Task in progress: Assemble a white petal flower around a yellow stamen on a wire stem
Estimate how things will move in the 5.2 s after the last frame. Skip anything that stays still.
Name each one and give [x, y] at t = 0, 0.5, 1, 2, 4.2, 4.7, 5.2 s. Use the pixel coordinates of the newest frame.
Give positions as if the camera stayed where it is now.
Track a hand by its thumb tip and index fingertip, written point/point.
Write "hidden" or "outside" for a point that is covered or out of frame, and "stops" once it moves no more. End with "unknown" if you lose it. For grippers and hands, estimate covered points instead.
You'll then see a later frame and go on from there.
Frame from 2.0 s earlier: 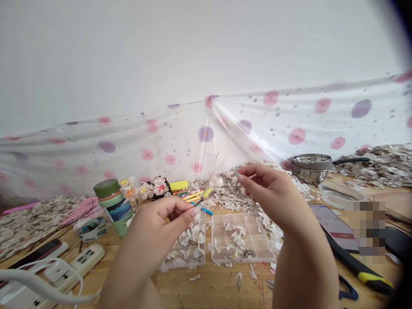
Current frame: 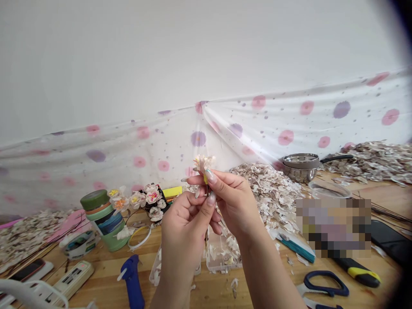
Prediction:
white petal flower with yellow stamen on wire stem: [205, 170] [204, 171] [203, 169] [204, 182] [209, 208] [204, 213] [203, 204]
left hand: [216, 194]/[211, 203] [215, 195]/[211, 205] [215, 194]/[209, 207] [222, 200]/[213, 211] unknown
right hand: [205, 175]/[192, 180] [206, 175]/[192, 178] [208, 176]/[195, 179] [217, 188]/[203, 194] [209, 210]/[195, 191] [208, 210]/[206, 162] [202, 216]/[201, 168]

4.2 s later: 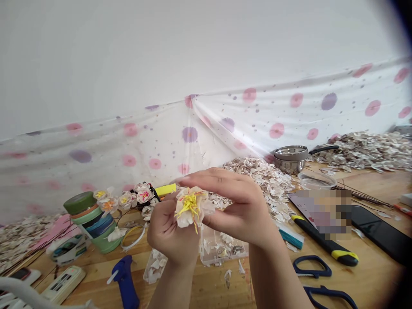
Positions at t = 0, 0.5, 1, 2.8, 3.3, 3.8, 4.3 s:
white petal flower with yellow stamen on wire stem: [191, 207] [186, 212] [189, 202] [186, 207] [186, 208] [181, 207] [187, 202]
right hand: [192, 209]/[175, 189] [191, 208]/[187, 158] [185, 215]/[183, 165] [189, 212]/[180, 209] [189, 216]/[178, 212] [181, 205]/[173, 208] [191, 204]/[179, 205]

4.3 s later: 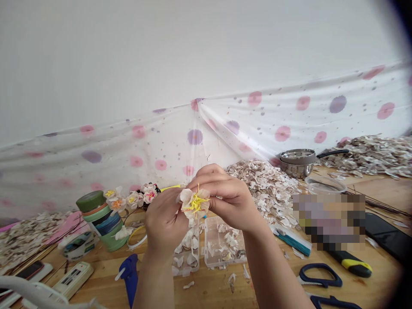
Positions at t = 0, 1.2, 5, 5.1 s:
white petal flower with yellow stamen on wire stem: [194, 203] [175, 199] [160, 173] [161, 172]
blue hot glue gun: [130, 276] [130, 276] [195, 178] [208, 172]
left hand: [187, 196]/[194, 204] [175, 192]/[176, 189] [175, 195]/[170, 212] [175, 195]/[170, 213]
right hand: [199, 205]/[188, 205] [200, 183]/[198, 183] [192, 173]/[189, 184] [198, 169]/[199, 178]

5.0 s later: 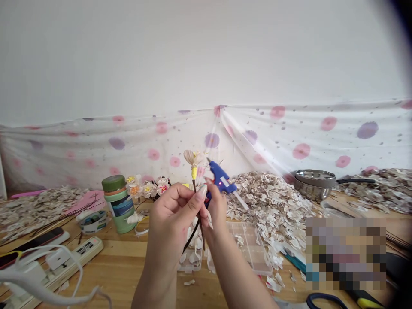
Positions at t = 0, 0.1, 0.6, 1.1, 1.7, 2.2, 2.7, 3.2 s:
blue hot glue gun: [220, 179] [235, 175] [270, 184] [254, 189] hidden hidden hidden hidden
left hand: [206, 191]/[198, 205] [204, 191]/[199, 206] [197, 184]/[193, 203] stops
right hand: [213, 174]/[209, 184] [221, 171]/[219, 180] [233, 189]/[242, 199] [221, 199]/[244, 213] [217, 198]/[239, 213] [217, 199]/[242, 213] [217, 199]/[239, 212] [218, 199]/[237, 209]

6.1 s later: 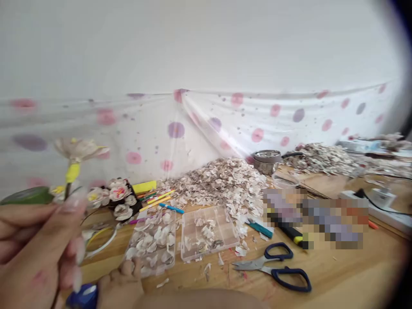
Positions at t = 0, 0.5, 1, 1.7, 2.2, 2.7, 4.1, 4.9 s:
white petal flower with yellow stamen on wire stem: hidden hidden [110, 164] [93, 166] [93, 166] [93, 164] [123, 164] [122, 165]
blue hot glue gun: [84, 297] [96, 293] [109, 295] stops
right hand: outside/[98, 290] [98, 308]/[118, 258] [163, 232]/[165, 227] [143, 265]/[144, 254] unknown

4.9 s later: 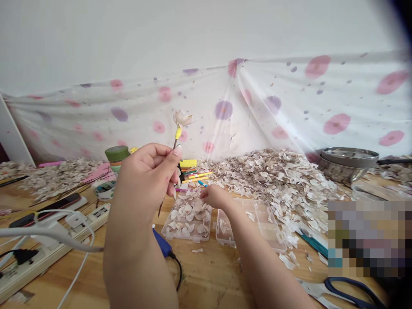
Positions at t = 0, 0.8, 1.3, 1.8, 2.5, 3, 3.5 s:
white petal flower with yellow stamen on wire stem: [180, 129] [175, 128] [171, 127] [171, 128] [178, 128] [183, 132] [201, 141]
small white petal: hidden hidden hidden hidden [193, 186] [204, 177] [227, 148]
left hand: [181, 150]/[176, 162] [175, 150]/[174, 161] [175, 149]/[170, 161] [175, 150]/[170, 162] [178, 150]/[176, 161] [181, 153]/[180, 161] [200, 157]/[192, 167]
right hand: [198, 202]/[200, 199] [191, 205]/[192, 199] [188, 208]/[187, 202] [186, 214]/[186, 207] [192, 185]/[193, 184] [199, 178]/[203, 175] [229, 148]/[229, 150]

